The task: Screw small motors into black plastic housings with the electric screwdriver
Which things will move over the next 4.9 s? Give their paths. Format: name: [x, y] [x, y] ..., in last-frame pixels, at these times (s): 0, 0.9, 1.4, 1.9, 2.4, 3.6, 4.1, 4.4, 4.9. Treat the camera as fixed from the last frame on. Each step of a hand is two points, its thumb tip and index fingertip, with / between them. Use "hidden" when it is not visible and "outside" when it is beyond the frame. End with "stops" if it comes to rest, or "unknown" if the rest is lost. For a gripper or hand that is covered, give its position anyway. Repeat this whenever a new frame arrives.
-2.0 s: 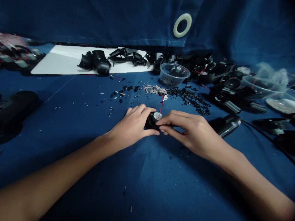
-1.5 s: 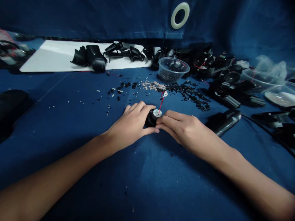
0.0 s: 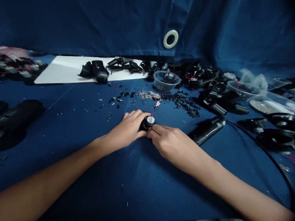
small motor in round black mount with red wires: [148, 123] [148, 127] [148, 126] [147, 126] [145, 125] [142, 126] [145, 122] [143, 120] [142, 118]
left hand: [149, 131]/[152, 117] [151, 121]/[152, 118] [149, 120]/[153, 114] [148, 119]/[154, 116] [145, 118]/[150, 116] [150, 122]/[151, 122] [140, 129]/[143, 130] [137, 125]/[141, 126] [135, 121]/[138, 121]
right hand: [154, 138]/[154, 141] [163, 113]/[164, 116] [163, 108]/[157, 100] [169, 108]/[164, 97] [172, 117]/[166, 113] [156, 128]/[151, 123] [148, 130]/[146, 129] [149, 128]/[144, 126] [148, 131]/[147, 127]

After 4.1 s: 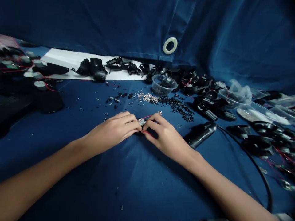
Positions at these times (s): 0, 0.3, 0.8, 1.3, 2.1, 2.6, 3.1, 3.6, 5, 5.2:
small motor in round black mount with red wires: [142, 125] [139, 122] [139, 121] [139, 120] [144, 122] [148, 124] stops
black corded electric screwdriver: [198, 136] [198, 136] [198, 136] [198, 136] [198, 136] [202, 135] [243, 126] [220, 112] [195, 117] [190, 118]
tiny silver screw: hidden hidden hidden hidden hidden hidden hidden [148, 104] [157, 116] [154, 117]
left hand: [137, 131]/[141, 132] [134, 127]/[139, 128] [132, 123]/[136, 123] [132, 121]/[136, 122] [139, 128]/[142, 129] [138, 96]/[139, 97] [138, 93]/[139, 94] [147, 104]/[148, 100] [151, 116]/[150, 117] [150, 116]/[149, 118]
right hand: [145, 132]/[143, 131] [146, 131]/[142, 128] [145, 133]/[144, 129] [152, 131]/[152, 130] [158, 130]/[158, 120] [194, 124]/[221, 123] [248, 117]/[247, 118] [222, 102]/[212, 108] [201, 110]/[191, 115] [196, 111]/[186, 115]

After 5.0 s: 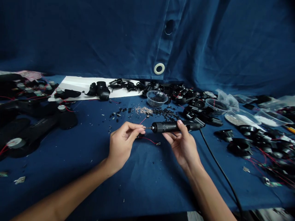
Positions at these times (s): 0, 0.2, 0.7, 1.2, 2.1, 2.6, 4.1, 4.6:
small motor in round black mount with red wires: [140, 135] [140, 135] [139, 133] [139, 132] [147, 136] [148, 139] stops
black corded electric screwdriver: [175, 126] [172, 127] [173, 127] [184, 116] [192, 112] [188, 115] [168, 114] [168, 113]
left hand: [141, 128]/[142, 128] [141, 128]/[141, 129] [140, 144]/[140, 133] [136, 136]/[139, 136] [146, 141]/[148, 141] [146, 144]/[147, 145] stops
right hand: [178, 121]/[174, 125] [176, 122]/[171, 125] [177, 122]/[174, 125] [194, 107]/[187, 112] [190, 102]/[187, 107] [181, 109]/[179, 116] [148, 120]/[157, 114] [153, 119]/[159, 120]

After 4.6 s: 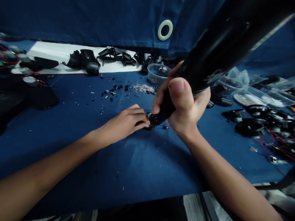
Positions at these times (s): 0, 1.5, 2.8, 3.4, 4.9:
small motor in round black mount with red wires: [150, 120] [149, 120] [144, 108] [145, 111] [146, 115]
black corded electric screwdriver: [203, 64] [222, 123] [190, 132] stops
oblong black plastic housing: hidden hidden hidden [115, 45] [123, 114]
left hand: [149, 126]/[149, 126] [143, 124]/[145, 125] [126, 54]/[123, 52] [115, 46]/[112, 41] [128, 122]/[132, 117]
right hand: [170, 78]/[175, 86] [228, 111]/[219, 116] [146, 110]/[145, 106] [148, 113]/[147, 109] [145, 117]/[147, 112]

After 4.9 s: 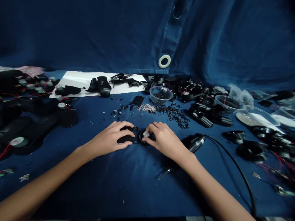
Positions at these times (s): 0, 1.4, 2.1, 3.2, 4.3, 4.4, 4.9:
small motor in round black mount with red wires: [145, 136] [143, 134] [146, 134] [134, 142] stops
black corded electric screwdriver: [185, 152] [185, 152] [185, 152] [212, 147] [191, 118] [192, 118] [180, 125]
oblong black plastic housing: [126, 135] [132, 136] [136, 152] [147, 141] stops
left hand: [130, 142]/[134, 138] [135, 145]/[137, 139] [144, 139]/[149, 135] [138, 153]/[140, 134] [161, 96]/[161, 96] [163, 94]/[162, 94] [138, 119]/[138, 119]
right hand: [144, 138]/[147, 133] [140, 145]/[138, 128] [159, 136]/[160, 122] [224, 139]/[219, 139] [206, 113]/[197, 116] [205, 113]/[197, 116] [187, 118]/[182, 122]

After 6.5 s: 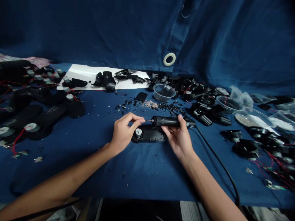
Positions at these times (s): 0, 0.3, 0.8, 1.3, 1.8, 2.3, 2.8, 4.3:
black corded electric screwdriver: [171, 122] [171, 122] [171, 122] [193, 122] [189, 121] [194, 117] [191, 106] [166, 95]
left hand: [142, 119]/[142, 122] [144, 121]/[144, 123] [146, 123]/[146, 117] [145, 143]/[147, 127] [145, 143]/[147, 127] [148, 142]/[151, 128] [150, 142]/[152, 127] [148, 143]/[147, 126]
right hand: [180, 115]/[173, 120] [180, 115]/[174, 120] [178, 116]/[172, 121] [193, 113]/[191, 119] [185, 114]/[185, 119] [188, 111]/[187, 115] [181, 102]/[183, 106] [145, 105]/[155, 100]

